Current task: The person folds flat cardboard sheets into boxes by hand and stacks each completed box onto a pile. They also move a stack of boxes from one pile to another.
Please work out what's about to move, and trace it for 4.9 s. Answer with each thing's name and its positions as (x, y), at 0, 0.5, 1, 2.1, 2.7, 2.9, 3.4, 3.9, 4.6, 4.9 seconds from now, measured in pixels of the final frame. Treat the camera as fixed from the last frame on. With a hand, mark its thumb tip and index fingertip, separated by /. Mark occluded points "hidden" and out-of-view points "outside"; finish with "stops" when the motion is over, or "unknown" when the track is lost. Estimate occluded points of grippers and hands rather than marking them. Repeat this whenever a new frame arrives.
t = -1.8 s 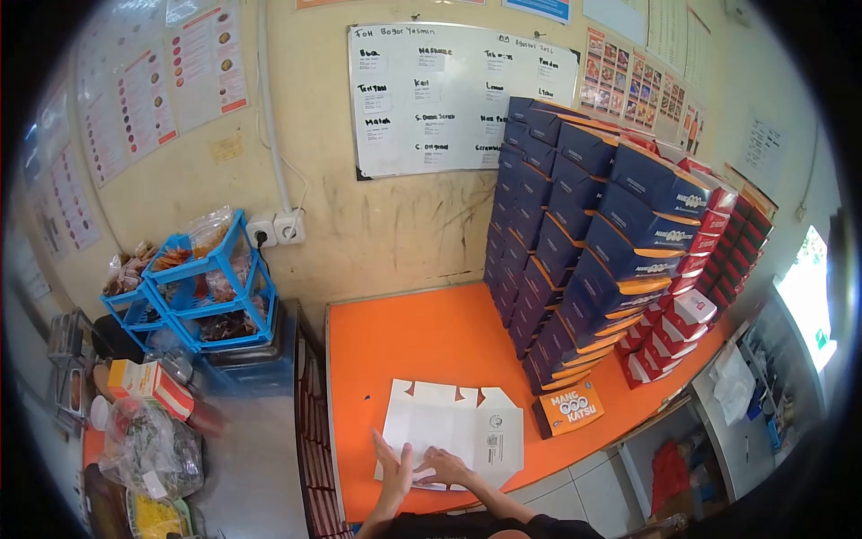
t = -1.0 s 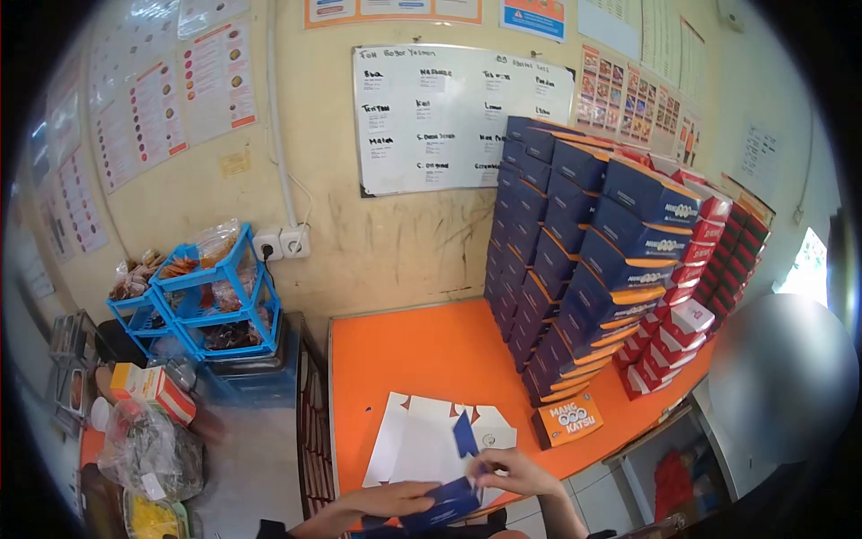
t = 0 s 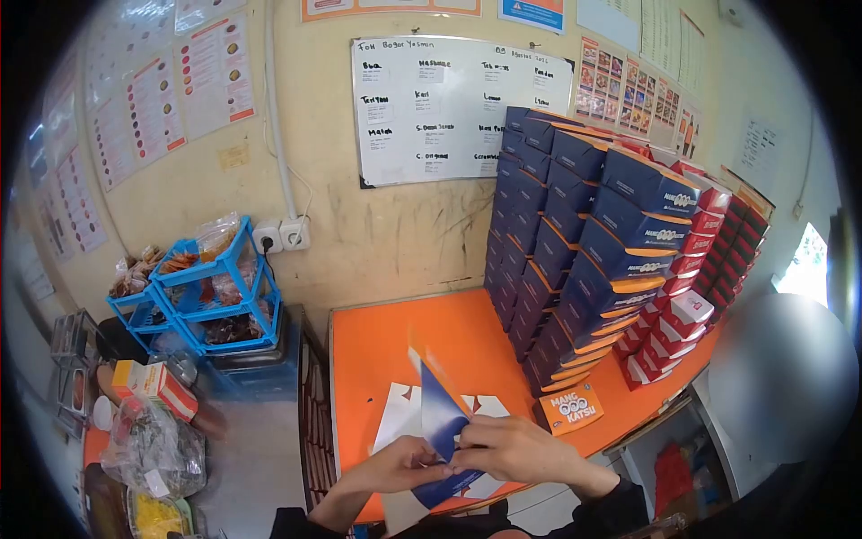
blue and orange cardboard box: (436, 442) (420, 416) (413, 480) (484, 474) (414, 426) (443, 430) (431, 418) (521, 445) (634, 460) (559, 444)
left hand: (448, 465)/(461, 449) (412, 411)/(399, 387) (466, 452)/(475, 430) (456, 452)/(457, 439) (410, 414)/(416, 410) (395, 409)/(397, 406) (438, 423)/(438, 412) (435, 502)/(474, 423) (489, 449)/(477, 393) (457, 426)/(459, 397)
right hand: (471, 455)/(459, 451) (492, 426)/(495, 414) (468, 435)/(476, 409) (491, 460)/(491, 446) (476, 420)/(477, 416) (483, 414)/(483, 411) (461, 438)/(468, 428) (512, 480)/(509, 458) (550, 484)/(520, 460) (504, 499)/(483, 491)

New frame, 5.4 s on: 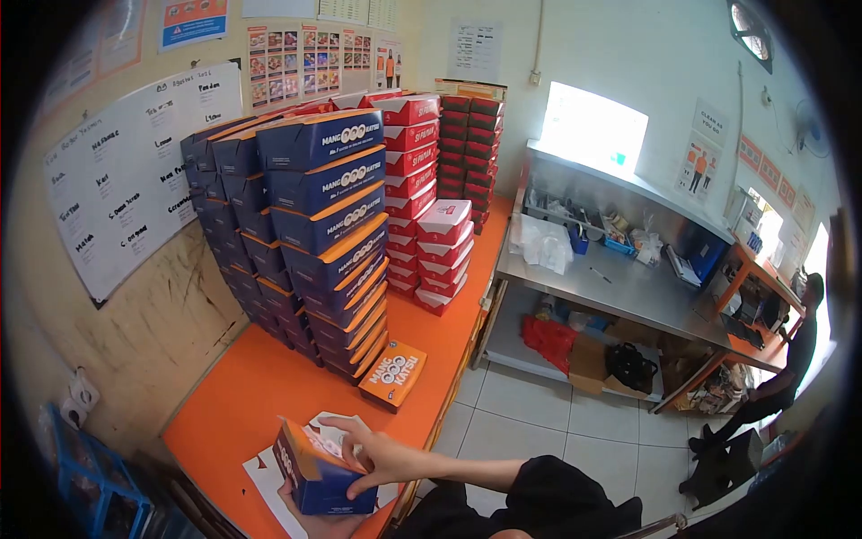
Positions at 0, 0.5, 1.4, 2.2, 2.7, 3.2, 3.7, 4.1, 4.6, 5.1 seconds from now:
blue and orange cardboard box: (323, 472) (382, 510) (329, 478) (390, 366) stops
blue and orange cardboard box: (276, 478) (276, 478) (276, 478) (276, 478) (298, 479) (258, 488) (208, 525) (165, 524) (141, 520) outside
left hand: (295, 484)/(321, 456) (369, 503)/(331, 470) (325, 491)/(285, 491) (271, 525)/(243, 480) outside/(217, 514) (304, 505)/(283, 480) (331, 532)/(339, 533) (321, 531)/(321, 517) (234, 503)/(222, 490) (305, 510)/(274, 487)
right hand: (344, 484)/(329, 447) (360, 498)/(350, 460) (356, 497)/(375, 433) (404, 361)/(433, 343) (337, 523)/(330, 521) (321, 499)/(321, 500) (331, 487)/(308, 469) (307, 496)/(299, 494) (301, 493)/(291, 485) (287, 483)/(265, 460)

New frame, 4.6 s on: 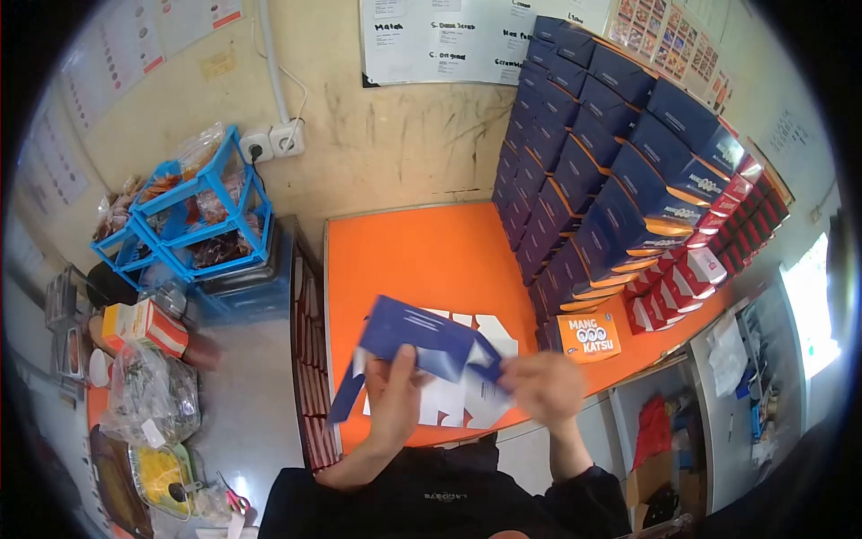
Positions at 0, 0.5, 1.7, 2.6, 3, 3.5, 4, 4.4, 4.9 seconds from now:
blue and orange cardboard box: (420, 357) (399, 443) (482, 419) (422, 377) (417, 415) (546, 416) (572, 418) (570, 439) (512, 384)
left hand: (408, 346)/(400, 324) (471, 405)/(470, 367) (433, 400)/(433, 382) (436, 346)/(435, 328) (458, 373)/(457, 364) (449, 464)/(469, 428) (466, 415)/(483, 344) (463, 384)/(459, 341) (436, 354)/(477, 354)
right hand: (490, 391)/(496, 380) (471, 368)/(483, 338) (484, 364)/(487, 352) (478, 366)/(478, 361) (477, 383)/(481, 378) (527, 398)/(540, 380) (520, 414)/(516, 378) (565, 479)/(525, 452) (495, 414)/(494, 395)

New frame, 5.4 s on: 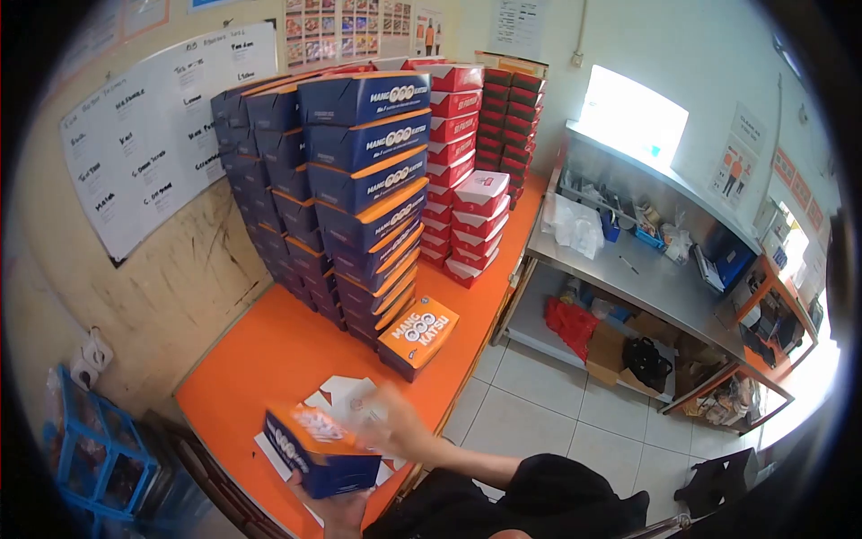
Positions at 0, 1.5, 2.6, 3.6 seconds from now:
blue and orange cardboard box: (321, 449) (380, 407) (412, 317) (412, 317)
blue and orange cardboard box: (337, 399) (337, 399) (305, 439) (190, 525)
left hand: (305, 468)/(331, 442) (376, 440)/(338, 434) (329, 423)/(289, 418) (334, 533)/(340, 518)
right hand: (353, 447)/(341, 412) (416, 408)/(431, 342) (345, 468)/(335, 458) (343, 500)/(334, 489)

